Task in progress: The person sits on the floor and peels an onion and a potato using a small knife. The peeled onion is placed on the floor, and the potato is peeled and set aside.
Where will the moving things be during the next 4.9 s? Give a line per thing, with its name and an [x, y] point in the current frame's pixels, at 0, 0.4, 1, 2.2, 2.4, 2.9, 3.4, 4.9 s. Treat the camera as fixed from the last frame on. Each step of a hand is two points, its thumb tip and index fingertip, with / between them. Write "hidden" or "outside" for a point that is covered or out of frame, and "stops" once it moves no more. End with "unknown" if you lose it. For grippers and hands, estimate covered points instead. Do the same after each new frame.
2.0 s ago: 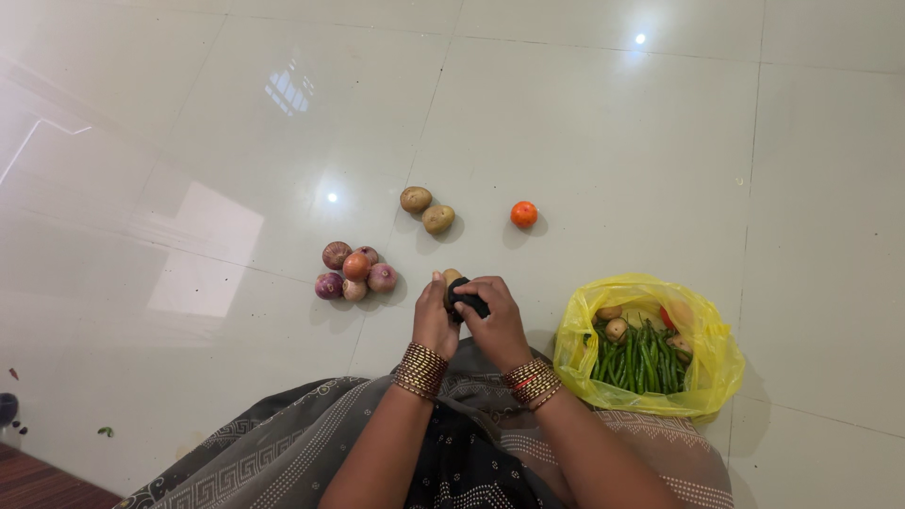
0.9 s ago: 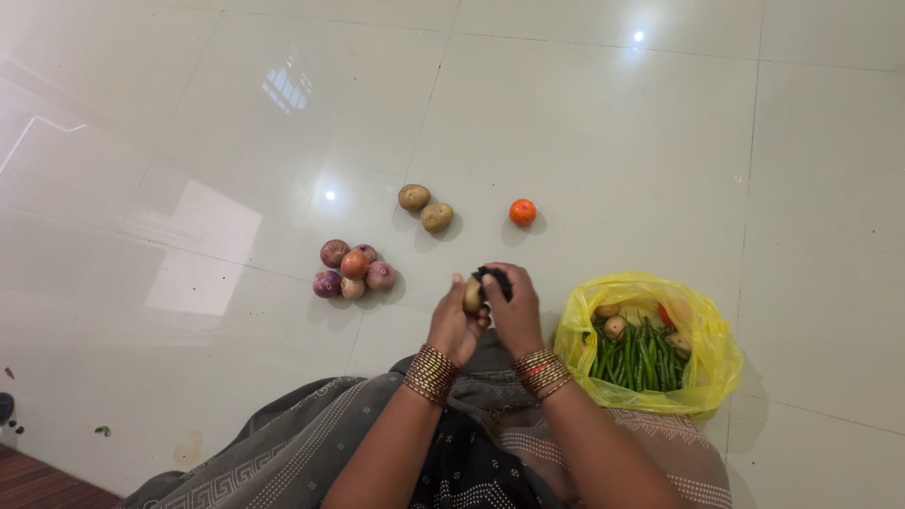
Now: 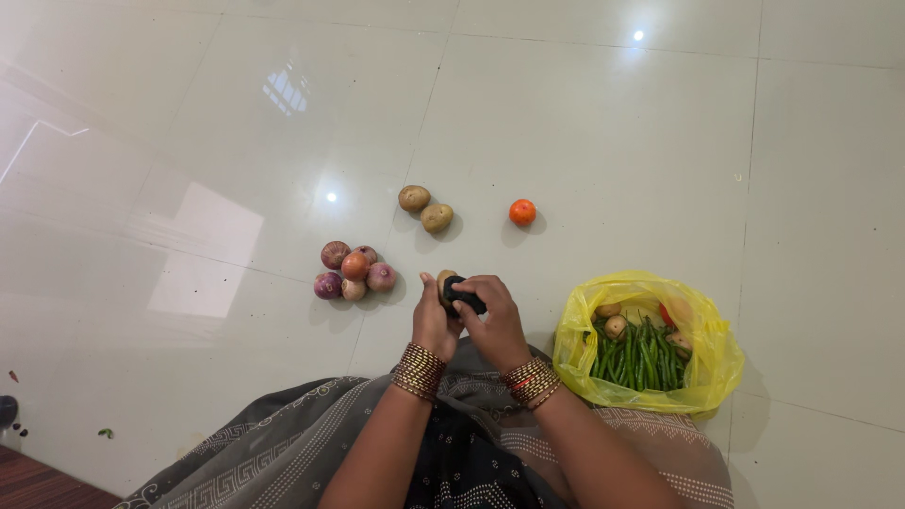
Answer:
light brown potato: [447, 286] [479, 297] [475, 297] [459, 291] [478, 297] [462, 295] [459, 292] [457, 299]
small black cloth: [462, 296] [498, 280] [497, 282] [478, 288] [497, 283] [482, 288] [480, 289] [472, 295]
left hand: [421, 275]/[458, 280] [463, 277]/[485, 293] [461, 275]/[480, 292] [444, 274]/[465, 279] [465, 280]/[480, 295] [448, 272]/[467, 279] stops
right hand: [457, 305]/[458, 287] [490, 279]/[491, 267] [489, 281]/[490, 268] [470, 296]/[472, 281] [488, 280]/[489, 269] [471, 294]/[474, 279] [472, 292]/[474, 279] [464, 299]/[467, 283]

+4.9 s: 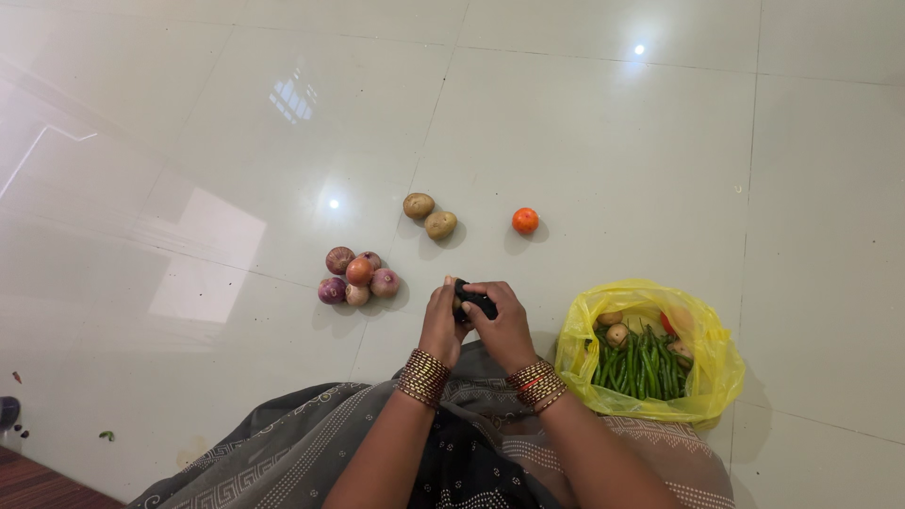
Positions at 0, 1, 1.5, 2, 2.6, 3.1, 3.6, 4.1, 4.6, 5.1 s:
light brown potato: [458, 305] [481, 313] [463, 305] [461, 292] [472, 297] [485, 302] [471, 307] [462, 291] [476, 296] [476, 300]
small black cloth: [474, 301] [496, 292] [477, 299] [482, 295] [496, 290] [505, 282] [483, 288] [483, 289] [498, 285] [494, 286]
left hand: [447, 278]/[464, 290] [470, 285]/[489, 300] [450, 280]/[468, 284] [444, 275]/[462, 279] [457, 275]/[477, 284] [473, 285]/[493, 292] [458, 280]/[474, 278] [449, 275]/[466, 281] [460, 281]/[480, 289] [462, 284]/[480, 289]
right hand: [466, 306]/[468, 289] [486, 290]/[489, 277] [471, 304]/[472, 287] [475, 298]/[478, 281] [487, 291]/[491, 277] [498, 280]/[499, 270] [476, 295]/[479, 278] [473, 296]/[477, 277] [489, 287]/[490, 274] [492, 287]/[488, 275]

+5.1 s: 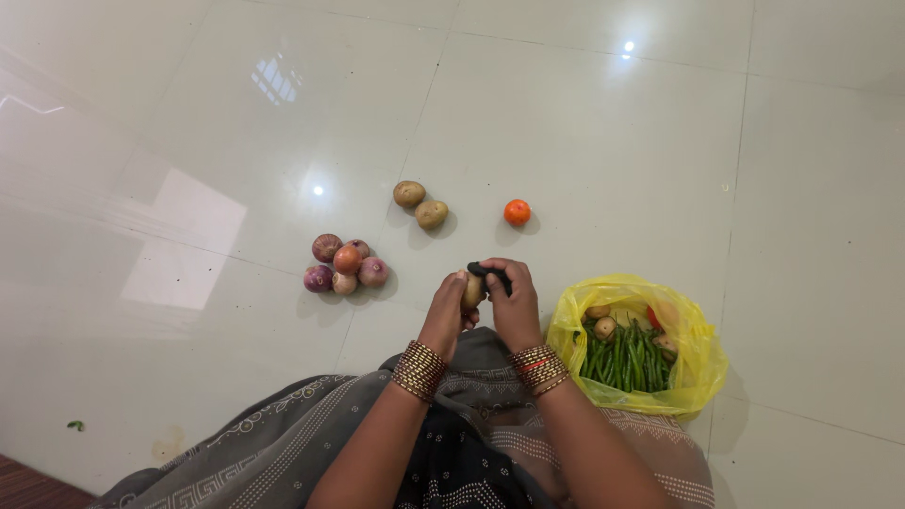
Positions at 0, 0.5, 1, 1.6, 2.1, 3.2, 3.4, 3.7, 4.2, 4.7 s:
light brown potato: [472, 290] [457, 273] [457, 274] [460, 278] [478, 284] [465, 297] [476, 290] [451, 278] [451, 290] [461, 299]
small black cloth: [491, 276] [466, 283] [473, 281] [483, 279] [498, 275] [475, 280] [495, 277] [466, 284] [474, 286] [478, 285]
left hand: [459, 273]/[476, 279] [440, 266]/[467, 276] [440, 266]/[466, 273] [441, 262]/[469, 271] [464, 270]/[482, 285] [454, 269]/[472, 277] [462, 271]/[481, 285] [438, 268]/[458, 270] [439, 268]/[459, 278] [452, 277]/[468, 291]
right hand: [489, 277]/[485, 265] [476, 292]/[469, 282] [469, 291]/[474, 282] [480, 285]/[478, 266] [497, 273]/[492, 260] [474, 288]/[471, 271] [493, 274]/[487, 263] [465, 293]/[466, 276] [472, 287]/[469, 273] [479, 282]/[473, 270]

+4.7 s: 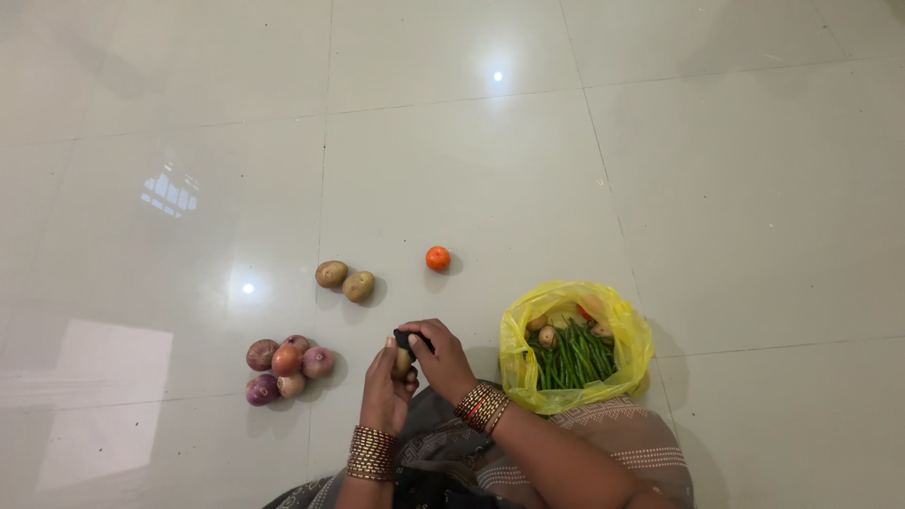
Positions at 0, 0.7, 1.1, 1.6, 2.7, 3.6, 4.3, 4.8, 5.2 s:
small black cloth: [412, 342] [404, 355] [415, 347] [406, 357] [398, 365] [402, 345] [409, 342] [395, 355] [400, 354]
right hand: [412, 339]/[403, 330] [406, 357]/[399, 344] [414, 348]/[408, 334] [412, 360]/[403, 345] [406, 369]/[395, 351] [410, 349]/[402, 332] [409, 347]/[402, 332] [399, 362]/[394, 343] [403, 359]/[397, 341]

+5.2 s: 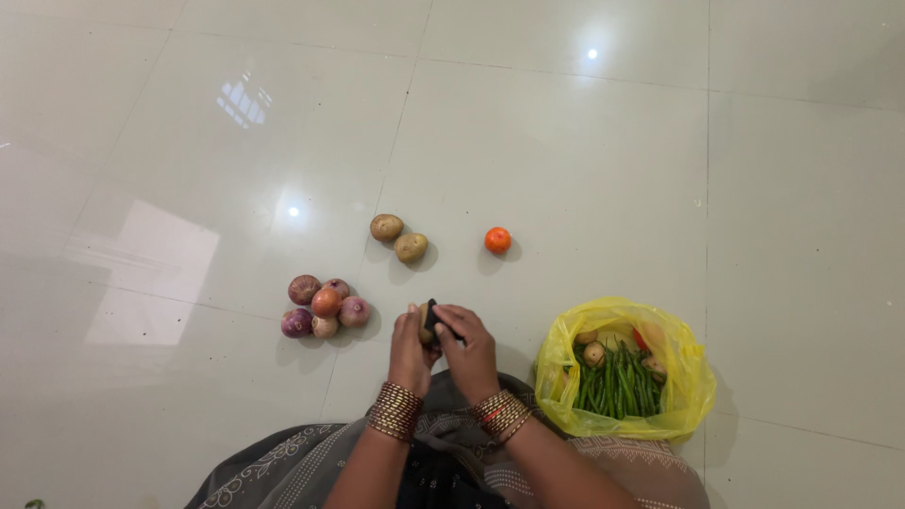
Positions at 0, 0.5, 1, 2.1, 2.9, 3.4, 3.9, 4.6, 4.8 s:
light brown potato: [426, 325] [435, 332] [423, 334] hidden [425, 329] [415, 326] [408, 311] [411, 312] [428, 314]
small black cloth: [437, 321] [448, 315] [426, 318] [421, 323] [431, 311] [416, 310] [416, 316] [419, 313] [441, 302]
left hand: [409, 303]/[427, 313] [418, 310]/[439, 325] [412, 302]/[433, 319] [404, 302]/[428, 312] [408, 298]/[433, 316] [396, 292]/[419, 300] [389, 292]/[417, 302] [390, 298]/[414, 305] [409, 301]/[427, 303]
right hand: [438, 327]/[436, 307] [448, 318]/[445, 300] [433, 325]/[428, 306] [427, 336]/[421, 321] [433, 320]/[429, 302] [420, 323]/[416, 305] [423, 329]/[415, 314] [423, 323]/[420, 308] [442, 299]/[439, 290]

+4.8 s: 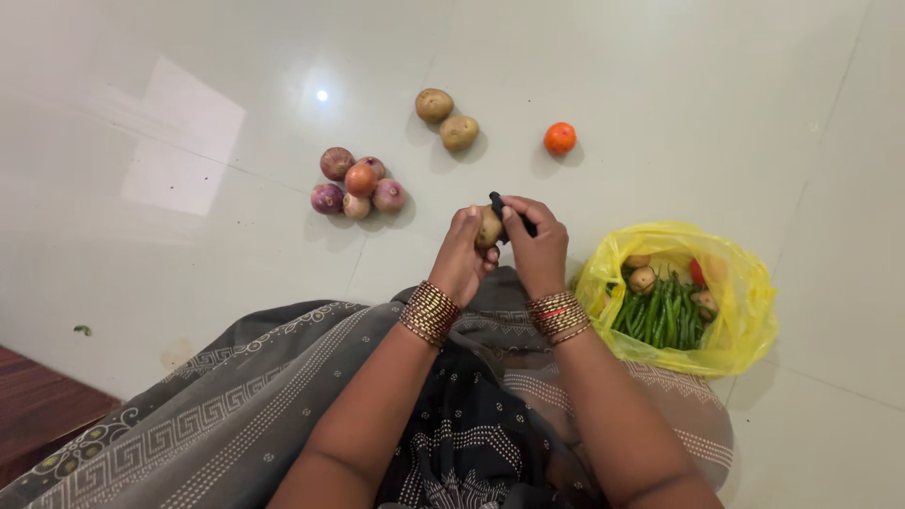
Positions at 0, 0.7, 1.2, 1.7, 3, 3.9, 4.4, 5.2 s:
light brown potato: [488, 226] [469, 219] [496, 217] [489, 219] [504, 315] hidden hidden [557, 212]
small black cloth: [506, 215] [489, 213] [519, 217] [518, 224] [516, 310] [550, 305] [567, 303] [581, 213]
left hand: [472, 209]/[488, 215] [460, 205]/[470, 205] [515, 224]/[501, 192] [503, 233]/[486, 207] [434, 287]/[423, 255] [448, 304]/[453, 298] [463, 268]/[462, 255] [548, 209]/[566, 182]
right hand: [508, 211]/[505, 201] [495, 223]/[492, 210] [539, 201]/[524, 205] [516, 224]/[514, 204] [484, 314]/[506, 291] [536, 351]/[552, 331] [544, 325]/[561, 303] [584, 229]/[588, 198]

